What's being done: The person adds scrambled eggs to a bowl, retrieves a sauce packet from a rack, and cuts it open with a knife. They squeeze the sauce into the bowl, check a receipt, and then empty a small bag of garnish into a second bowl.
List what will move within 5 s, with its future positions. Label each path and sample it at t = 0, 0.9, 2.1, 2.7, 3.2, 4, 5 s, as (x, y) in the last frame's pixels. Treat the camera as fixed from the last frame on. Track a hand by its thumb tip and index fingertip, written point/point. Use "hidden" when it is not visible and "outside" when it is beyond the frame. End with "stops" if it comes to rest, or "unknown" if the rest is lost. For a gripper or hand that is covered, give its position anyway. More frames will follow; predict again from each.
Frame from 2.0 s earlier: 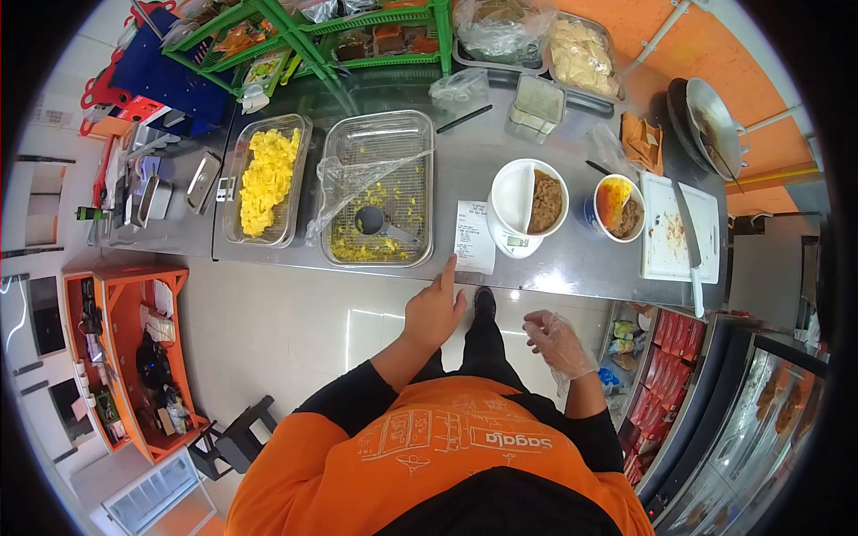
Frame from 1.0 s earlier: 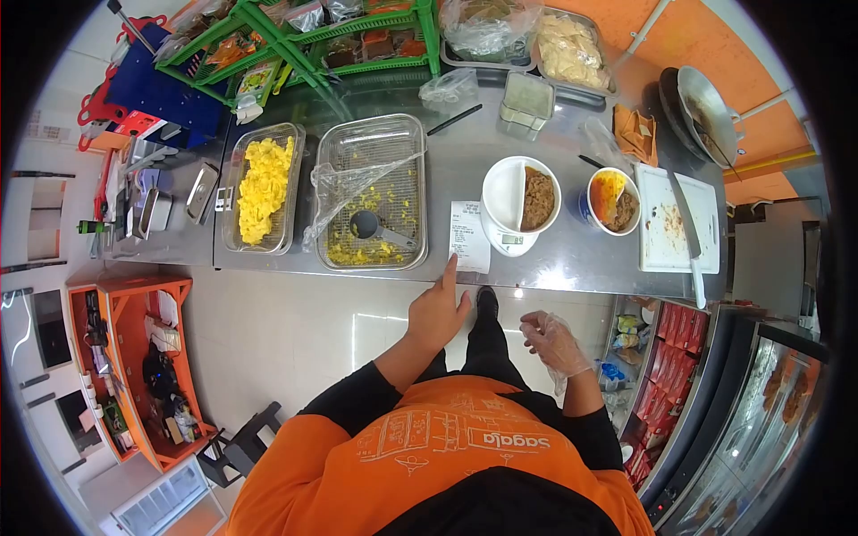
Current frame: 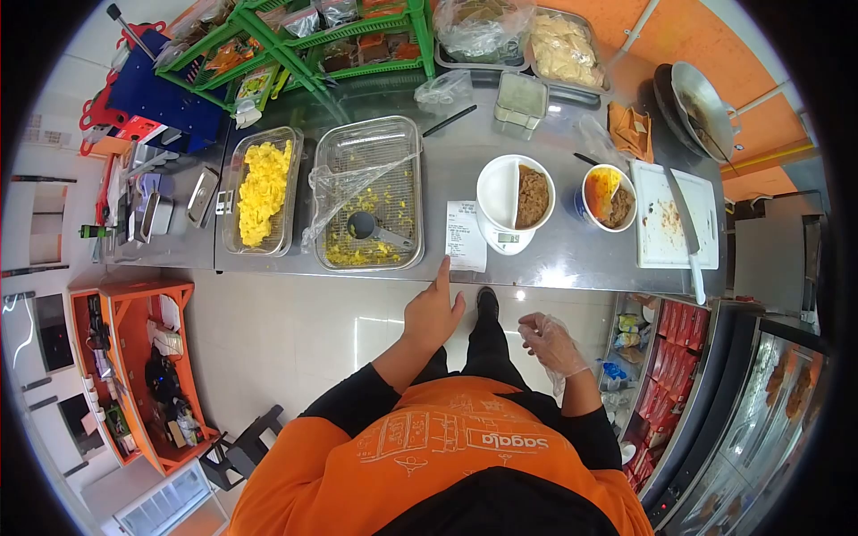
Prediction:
small clear bag of brown garnish: hidden hidden (626, 299) (559, 396) (609, 352) (621, 274) (624, 273)
left hand: (460, 298)/(442, 259) (408, 387)/(402, 370) (474, 416)/(461, 405) (553, 406)/(540, 400) (617, 371)/(588, 354) (620, 278)/(607, 270) (615, 260)/(608, 265)
right hand: (525, 329)/(524, 325) (545, 372)/(548, 368) (632, 309)/(636, 308) (573, 414)/(569, 418) (599, 395)/(595, 381) (634, 271)/(624, 272) (637, 264)/(630, 277)

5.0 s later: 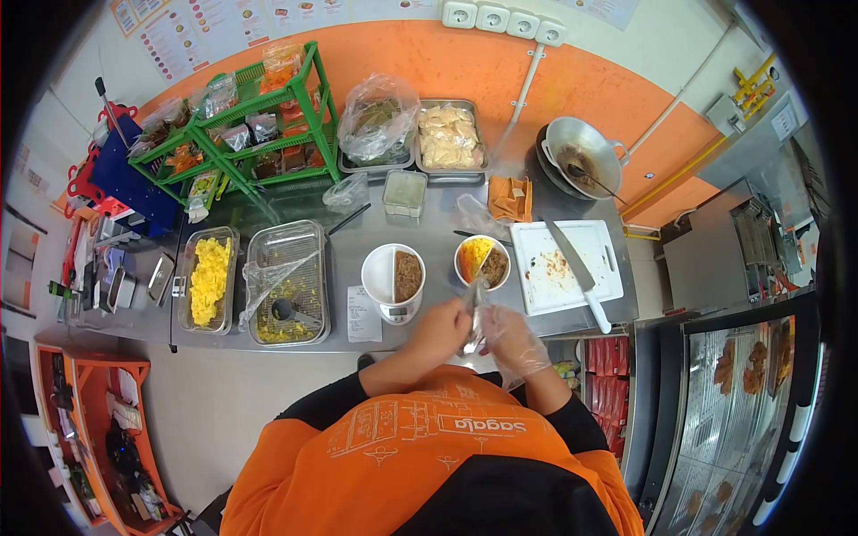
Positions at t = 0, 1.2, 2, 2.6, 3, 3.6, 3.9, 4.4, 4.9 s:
small clear bag of brown garnish: (476, 322) (432, 323) (471, 314) (463, 317) (449, 315) stops
left hand: (464, 312)/(462, 317) (465, 325)/(466, 332) (457, 321)/(452, 331) (455, 310)/(448, 321) (441, 307)/(435, 319) (447, 318)/(441, 324) stops
right hand: (484, 312)/(486, 324) (459, 353)/(457, 345) (467, 345)/(467, 337) (462, 321)/(461, 312) (459, 290)/(458, 289) (409, 267)/(409, 266) (408, 256)/(409, 254) stops

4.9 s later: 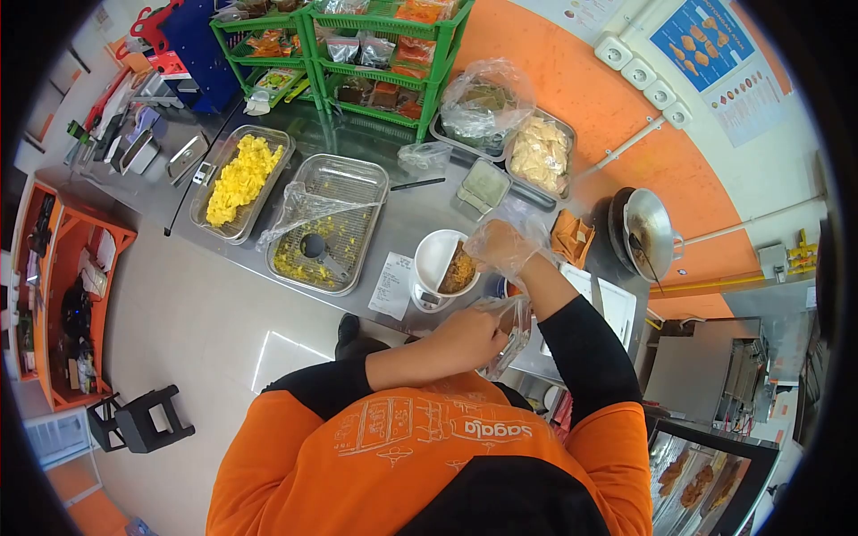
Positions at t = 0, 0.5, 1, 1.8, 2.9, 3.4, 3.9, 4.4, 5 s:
small clear bag of brown garnish: (509, 336) (509, 337) (508, 336) (513, 327) (471, 316) (502, 332) (513, 335) (511, 332) (510, 328)
right hand: (474, 254)/(473, 250) (475, 260)/(471, 255) (483, 258)/(471, 244) (527, 328)/(525, 326) (492, 344)/(483, 332) (511, 335)/(507, 330) (498, 285)/(491, 280) (474, 268)/(466, 264) (532, 294)/(524, 296)

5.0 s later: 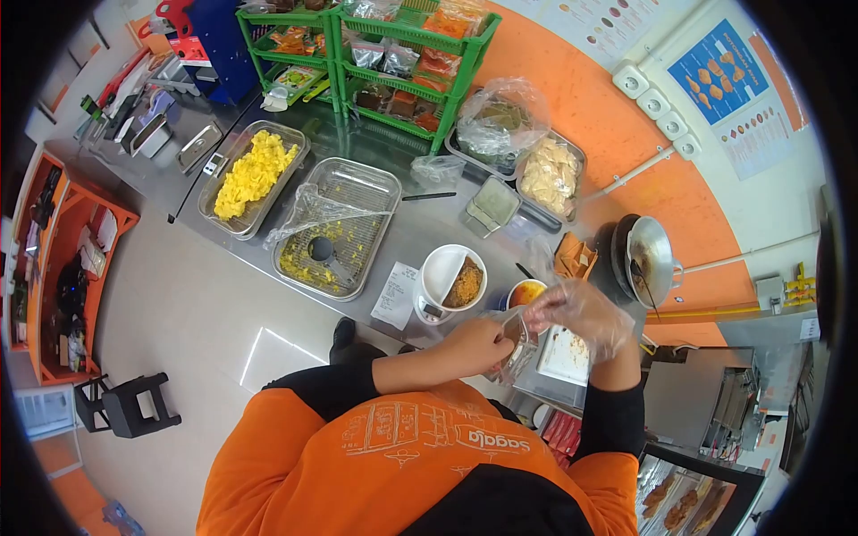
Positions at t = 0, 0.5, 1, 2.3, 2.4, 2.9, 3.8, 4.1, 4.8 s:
small clear bag of brown garnish: (513, 346) (517, 354) (498, 380) (519, 513) (532, 505) (533, 457) (524, 416) hidden hidden
left hand: (508, 345)/(496, 354) (514, 350)/(503, 359) (499, 373)/(489, 380) (520, 503)/(521, 499) (527, 496)/(529, 492) (524, 464)/(523, 464) (408, 437)/(397, 408) (403, 437)/(378, 407) (407, 439)/(384, 418)
right hand: (537, 314)/(529, 316) (522, 347)/(518, 339) (504, 389)/(508, 379) (523, 525)/(528, 522) (531, 520)/(539, 515) (525, 470)/(524, 473) (520, 423)/(515, 426) (524, 422)/(523, 424) (497, 445)/(500, 442)

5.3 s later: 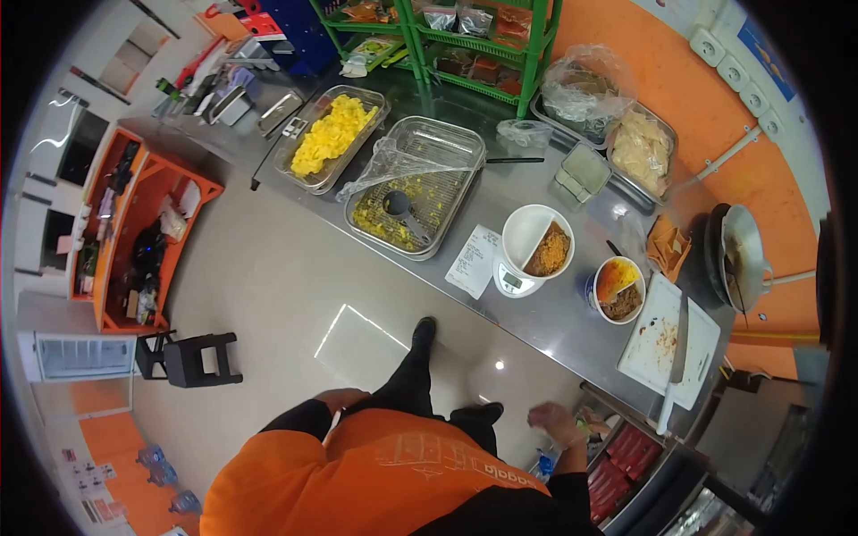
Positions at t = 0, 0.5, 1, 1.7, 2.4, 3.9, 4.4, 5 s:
small green sauce packet: hidden hidden hidden hidden (563, 227) (526, 205) (517, 209) (512, 228)
left hand: (373, 398)/(373, 404) (319, 355)/(322, 353) (326, 361)/(327, 359) (340, 378)/(340, 379) (351, 319)/(347, 322) (370, 183)/(388, 178) (355, 212)/(368, 194) (320, 244)/(334, 226)
right hand: (536, 419)/(537, 417) (548, 254)/(549, 241) (605, 84)/(605, 75) (599, 81)/(602, 80) (598, 244)/(594, 230) (510, 226)/(520, 223) (520, 208)/(532, 213) (576, 248)/(572, 244)

